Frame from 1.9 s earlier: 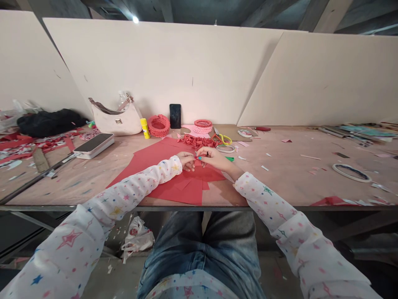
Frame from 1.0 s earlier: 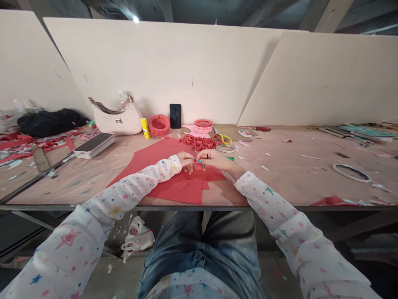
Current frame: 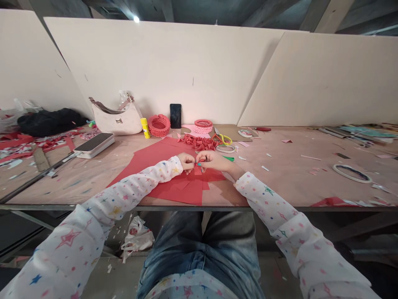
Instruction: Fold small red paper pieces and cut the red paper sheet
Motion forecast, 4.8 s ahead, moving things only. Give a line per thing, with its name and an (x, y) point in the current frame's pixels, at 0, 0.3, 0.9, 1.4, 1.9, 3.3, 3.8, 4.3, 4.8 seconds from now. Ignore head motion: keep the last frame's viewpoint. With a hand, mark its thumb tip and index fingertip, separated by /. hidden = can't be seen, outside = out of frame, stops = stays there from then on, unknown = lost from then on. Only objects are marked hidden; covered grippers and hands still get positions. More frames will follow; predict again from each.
small folded red paper piece: (197, 169) (197, 167) (199, 166) (199, 166) (200, 168) (196, 154) stops
left hand: (193, 167)/(191, 169) (193, 166)/(191, 167) (195, 164)/(193, 167) (194, 163)/(195, 167) (195, 166)/(193, 169) (195, 160)/(199, 162) stops
right hand: (199, 166)/(198, 163) (200, 164)/(199, 162) (199, 161)/(198, 159) (199, 162)/(198, 157) (200, 164)/(197, 160) (200, 155)/(200, 156) (199, 154)/(199, 156) (199, 155)/(200, 156) (200, 158)/(197, 155)

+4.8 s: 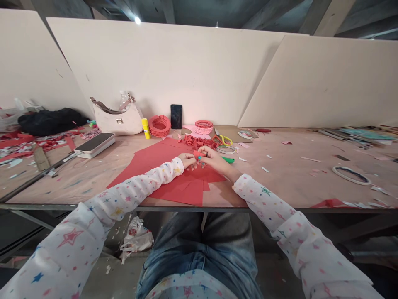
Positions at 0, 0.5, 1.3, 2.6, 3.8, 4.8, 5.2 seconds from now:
right hand: (200, 158)/(198, 155) (205, 156)/(202, 152) (202, 158)/(200, 163) (201, 159)/(202, 165) (203, 156)/(202, 160) (202, 158)/(201, 163) (204, 159)/(199, 164)

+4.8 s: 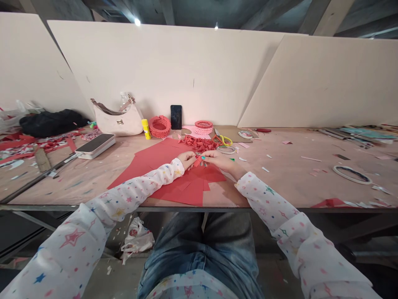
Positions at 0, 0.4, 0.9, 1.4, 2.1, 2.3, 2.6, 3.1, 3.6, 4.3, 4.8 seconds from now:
left hand: (197, 157)/(195, 162) (198, 157)/(194, 161) (197, 158)/(196, 163) (199, 163)/(197, 168) (200, 165)/(200, 167) (199, 158)/(198, 161) (200, 159)/(196, 161) (199, 157)/(196, 159) stops
right hand: (202, 159)/(201, 163) (204, 159)/(199, 164) (203, 158)/(200, 156) (203, 162)/(201, 163) (202, 159)/(199, 158) (201, 159)/(199, 155) (203, 161)/(199, 154) (203, 158)/(199, 152) (204, 157)/(198, 152) (202, 157)/(199, 154) (202, 155)/(199, 156)

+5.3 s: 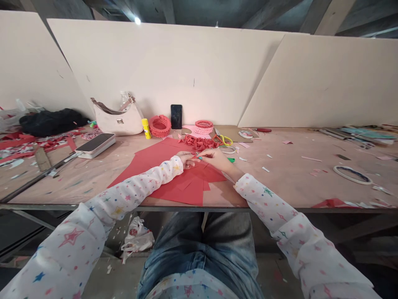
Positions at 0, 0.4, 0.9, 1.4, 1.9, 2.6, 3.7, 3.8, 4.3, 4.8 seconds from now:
small red paper square: hidden hidden hidden hidden hidden hidden (197, 164) (197, 164) (202, 154) (203, 159)
left hand: (196, 154)/(195, 157) (198, 156)/(197, 157) (196, 162)/(199, 165) (200, 165)/(202, 168) (200, 157)/(200, 164) (196, 158)/(197, 166) (191, 150)/(192, 149) (192, 150)/(193, 149) (194, 160)/(192, 154) (200, 160)/(199, 154)
right hand: (201, 158)/(196, 157) (202, 157)/(198, 156) (200, 161)/(198, 157) (200, 157)/(199, 158) (202, 153)/(202, 155) (201, 159)/(200, 157) (205, 159)/(200, 153) (204, 159)/(200, 153) (209, 149)/(206, 154) (202, 157)/(198, 153)

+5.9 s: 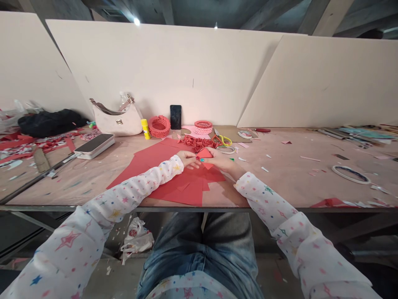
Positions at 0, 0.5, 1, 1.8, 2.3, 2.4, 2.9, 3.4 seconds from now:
left hand: (202, 157)/(200, 160) (202, 157)/(201, 160) (203, 158)/(200, 162) (202, 159)/(201, 162) (202, 159)/(199, 164) (200, 159)/(198, 164) (196, 156)/(195, 161) (194, 154)/(191, 158)

